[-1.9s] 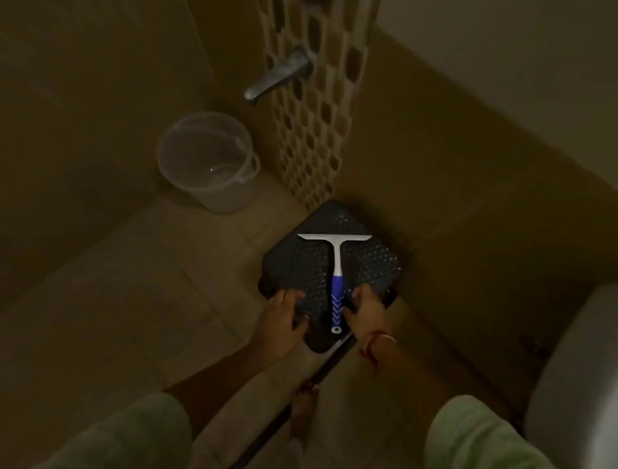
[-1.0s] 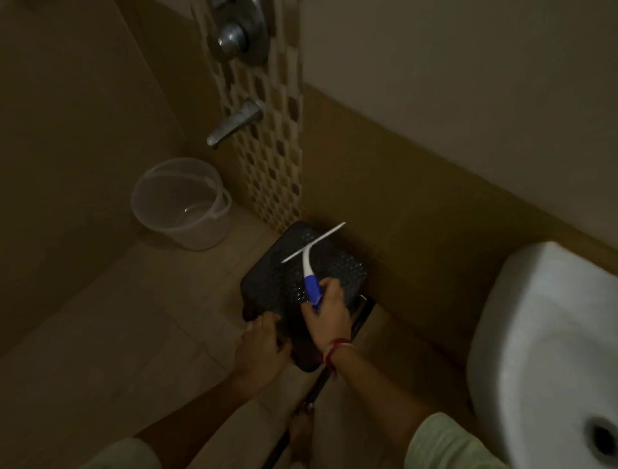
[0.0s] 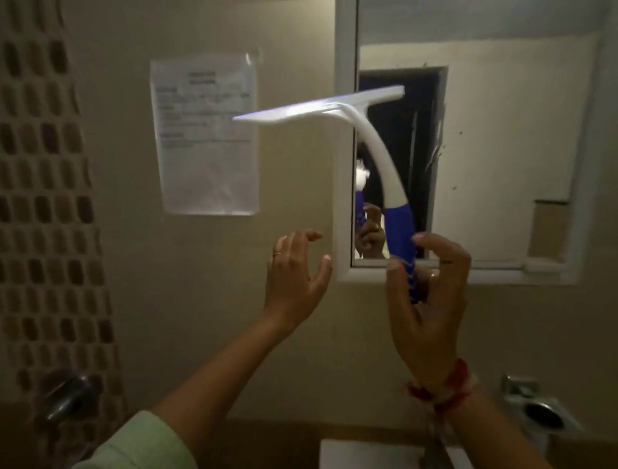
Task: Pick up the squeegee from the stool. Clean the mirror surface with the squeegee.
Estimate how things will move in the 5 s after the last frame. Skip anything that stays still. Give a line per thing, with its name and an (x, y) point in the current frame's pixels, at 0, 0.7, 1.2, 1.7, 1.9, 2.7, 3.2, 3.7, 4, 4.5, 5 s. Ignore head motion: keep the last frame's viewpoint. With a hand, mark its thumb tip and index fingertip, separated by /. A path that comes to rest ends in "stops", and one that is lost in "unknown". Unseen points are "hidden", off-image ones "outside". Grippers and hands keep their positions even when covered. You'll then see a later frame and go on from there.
white squeegee with blue handle: (389, 179) outside outside (450, 6) (461, 51) (456, 64) (439, 93) (442, 115) (463, 99) (454, 121) (447, 137)
left hand: (327, 253)/(320, 235) (363, 119)/(354, 80) (350, 125)/(343, 91) (345, 126)/(343, 93) (344, 127)/(342, 93) (342, 133)/(342, 100) (343, 135)/(341, 100) (343, 136)/(342, 106) (343, 136)/(341, 112) (341, 136)/(344, 115) (340, 140)/(342, 115)
right hand: (391, 259)/(409, 238) (453, 63)/(495, 8) (435, 55)/(461, 14) (431, 68)/(462, 17) (444, 113)/(480, 64) (441, 126)/(473, 75) (419, 150)/(445, 107) (421, 174)/(448, 133) (445, 158)/(477, 113) (439, 178)/(468, 138) (434, 192)/(459, 156)

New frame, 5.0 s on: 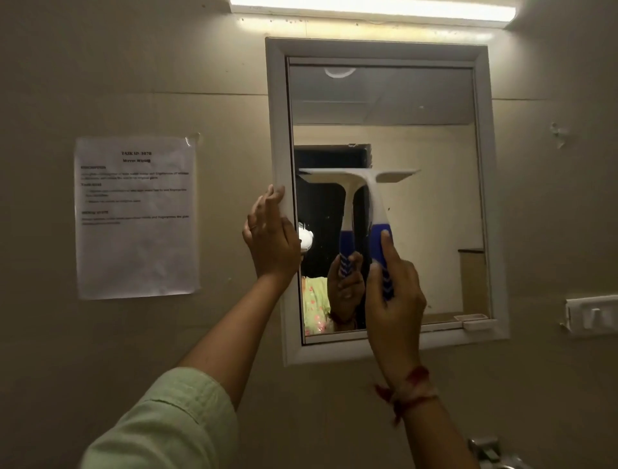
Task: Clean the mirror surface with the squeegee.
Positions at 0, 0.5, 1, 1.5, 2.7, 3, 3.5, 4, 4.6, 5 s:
white squeegee with blue handle: (379, 215) (378, 234) (378, 256) (377, 292) (373, 337) (380, 355) (376, 362) (376, 359) (378, 389) (417, 356)
left hand: (282, 216)/(283, 193) (282, 216)/(281, 191) (279, 217)/(268, 192) (281, 219)/(279, 201) stops
right hand: (374, 266)/(391, 233) (374, 284)/(384, 254) (385, 306)/(388, 287) (380, 352)/(366, 352) (375, 398)/(354, 406) (387, 419)/(373, 422) (374, 426)/(360, 433) (374, 419)/(358, 430) (379, 450)/(365, 462) (428, 413)/(405, 435)

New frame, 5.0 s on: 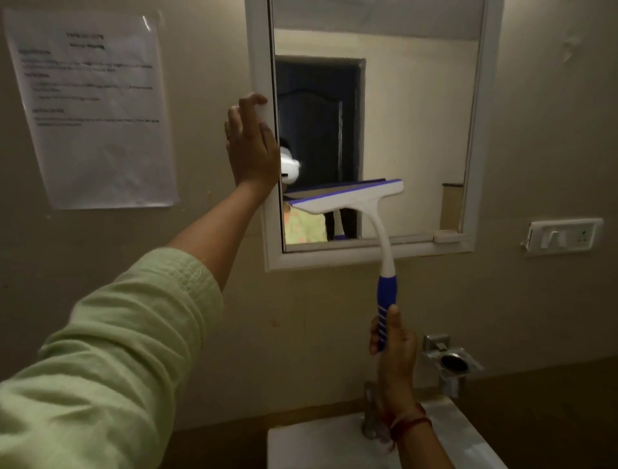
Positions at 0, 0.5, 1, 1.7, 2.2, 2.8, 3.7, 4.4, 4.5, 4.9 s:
white squeegee with blue handle: (387, 259) (415, 16) outside (408, 52) (405, 94) (411, 87) (403, 190) (402, 196) (400, 206) (396, 234)
left hand: (256, 124)/(259, 105) (258, 120)/(260, 91) stops
right hand: (391, 303)/(370, 322) (426, 83)/(439, 66) (408, 36)/outside (401, 122)/(424, 88) (398, 163)/(422, 127) (405, 152)/(427, 117) (402, 250)/(412, 220) (396, 255)/(387, 247) (394, 263)/(385, 257) (389, 290)/(379, 292)

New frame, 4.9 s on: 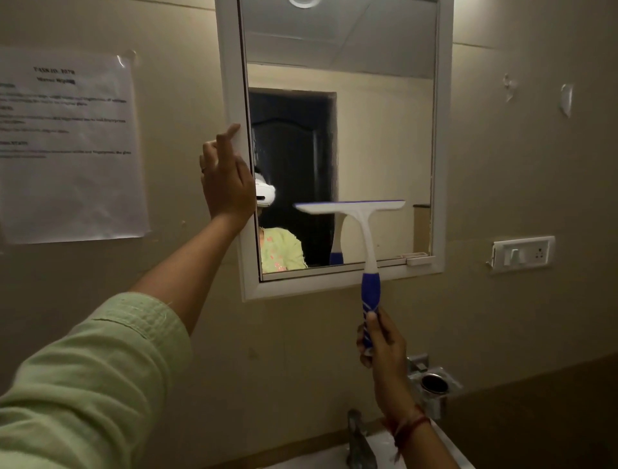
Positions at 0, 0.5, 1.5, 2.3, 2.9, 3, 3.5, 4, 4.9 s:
white squeegee with blue handle: (371, 259) (371, 285) (450, 79) (409, 85) (410, 118) (410, 124) (410, 195) (402, 262) (400, 311)
left hand: (231, 152)/(233, 126) (230, 156)/(233, 126) (233, 154)/(234, 125) (233, 153)/(235, 126) (233, 152)/(234, 127) (232, 151)/(234, 126) (233, 155)/(233, 127) (234, 158)/(235, 134) (235, 171)/(235, 146)
right hand: (366, 316)/(357, 318) (367, 341)/(355, 346) (438, 148)/(414, 154) (409, 135)/(391, 148) (409, 169)/(393, 179) (408, 174)/(391, 183) (406, 245)/(389, 258) (399, 311)/(386, 325) (403, 361)/(394, 379)

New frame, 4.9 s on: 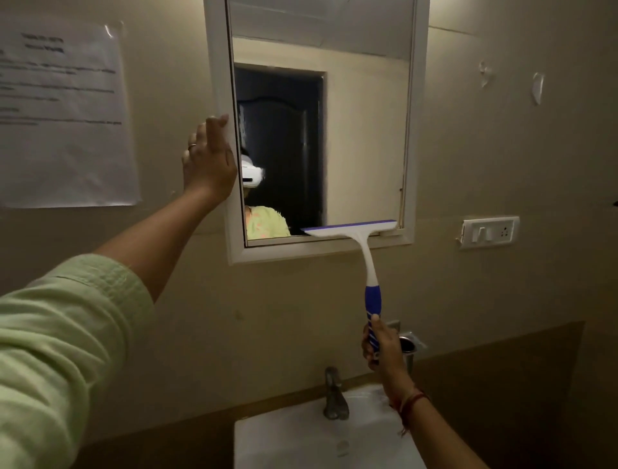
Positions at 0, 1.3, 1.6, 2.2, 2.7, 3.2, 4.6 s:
white squeegee with blue handle: (371, 274) (338, 1) outside (306, 13) (302, 75) (306, 160) (336, 259)
right hand: (370, 317)/(362, 331) (338, 50)/(360, 24) (314, 40)/(333, 9) (304, 68)/(323, 27) (297, 133)/(318, 94) (294, 215)/(314, 182) (322, 305)/(337, 279)

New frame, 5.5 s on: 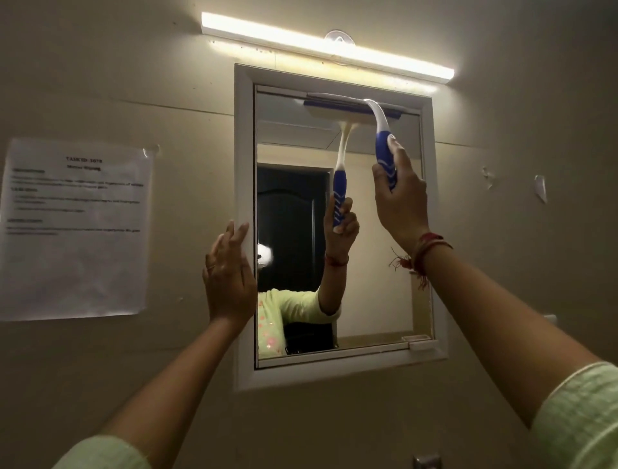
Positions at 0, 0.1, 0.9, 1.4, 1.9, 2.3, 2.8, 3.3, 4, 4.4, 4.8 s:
white squeegee with blue handle: (381, 126) (382, 131) (387, 213) (387, 269) (391, 336) (389, 400) (400, 396) (422, 189) (408, 134) stops
right hand: (377, 163)/(393, 137) (375, 171)/(393, 142) (381, 263)/(400, 228) (382, 325)/(399, 289) (379, 396)/(394, 362) (376, 468)/(393, 429) (387, 464)/(409, 427) (424, 250)/(444, 214) (408, 178)/(425, 146) (400, 177)/(417, 148) (404, 166)/(415, 146)

